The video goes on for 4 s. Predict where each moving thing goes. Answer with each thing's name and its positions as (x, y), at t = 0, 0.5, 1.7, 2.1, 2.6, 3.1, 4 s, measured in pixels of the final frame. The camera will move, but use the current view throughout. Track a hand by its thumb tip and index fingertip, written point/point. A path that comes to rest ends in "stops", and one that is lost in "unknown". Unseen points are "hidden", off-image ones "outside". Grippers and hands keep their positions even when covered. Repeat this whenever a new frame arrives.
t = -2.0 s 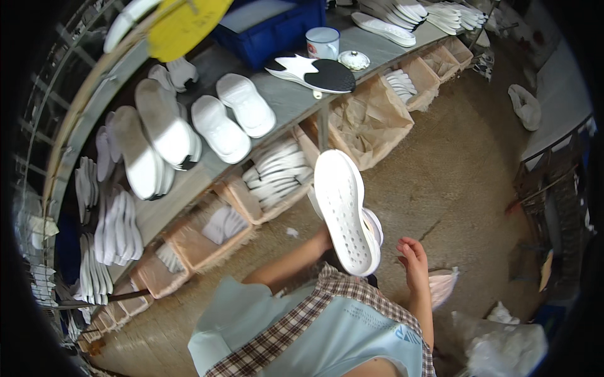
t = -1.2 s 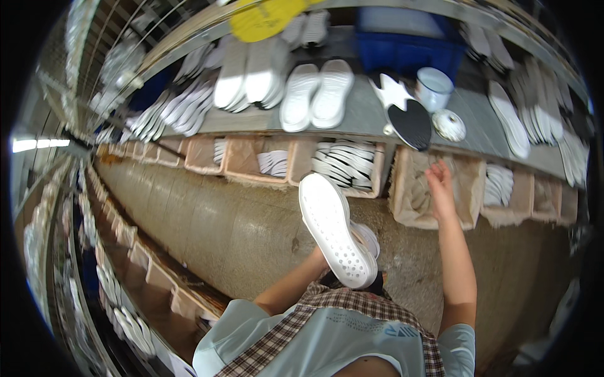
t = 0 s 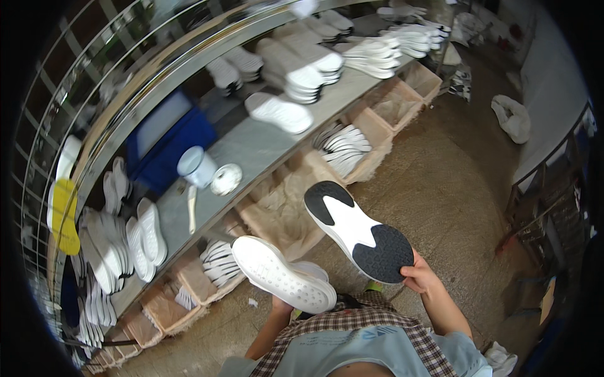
black-and-white shoe sole: (359, 233) (464, 182) (509, 98) (509, 79) (511, 65) (511, 61) (481, 33)
stack of white, peach and lavender shoe soles: hidden hidden (485, 103) (489, 87) (497, 70) (487, 51) (460, 31)
right hand: (402, 270)/(392, 243) (487, 217)/(479, 200) (517, 103)/(512, 101) (514, 81)/(510, 82) (514, 66)/(510, 67) (515, 63)/(512, 65) (484, 34)/(482, 35)

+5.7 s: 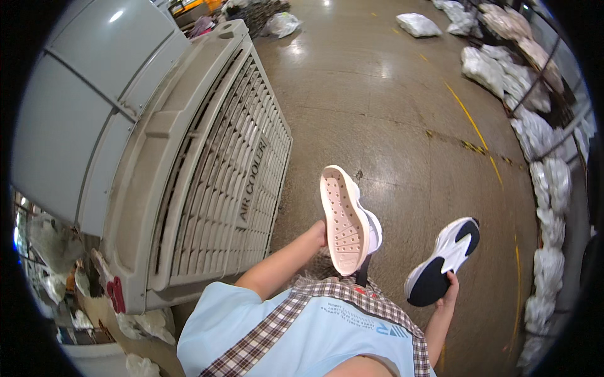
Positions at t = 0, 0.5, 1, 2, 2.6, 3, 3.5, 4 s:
black-and-white shoe sole: (445, 263) (422, 109) (359, 53) (242, 73) (235, 92) (235, 92) (235, 92) hidden
stack of white, peach and lavender shoe soles: hidden hidden (296, 74) (239, 82) (242, 81) (247, 80) (244, 87) (244, 87)
right hand: (448, 273)/(441, 266) (431, 116)/(426, 118) (364, 55)/(362, 59) (241, 73)/(244, 76) (255, 90)/(255, 92) (258, 74)/(258, 78) (259, 78)/(258, 80) (260, 69)/(261, 72)

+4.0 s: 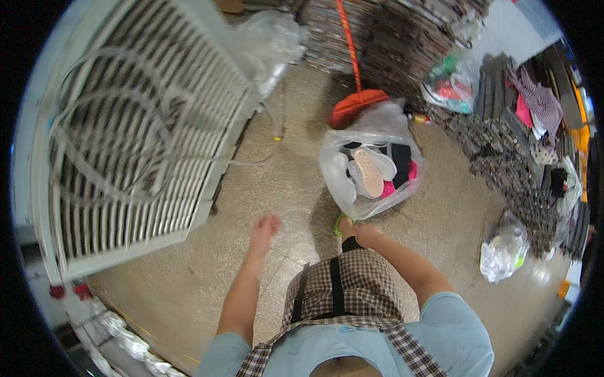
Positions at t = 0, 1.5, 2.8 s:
left hand: (267, 214)/(272, 219) (176, 319)/(179, 319) (79, 131)/(81, 131)
right hand: (357, 238)/(358, 232) (126, 276)/(126, 270) (92, 112)/(97, 111)

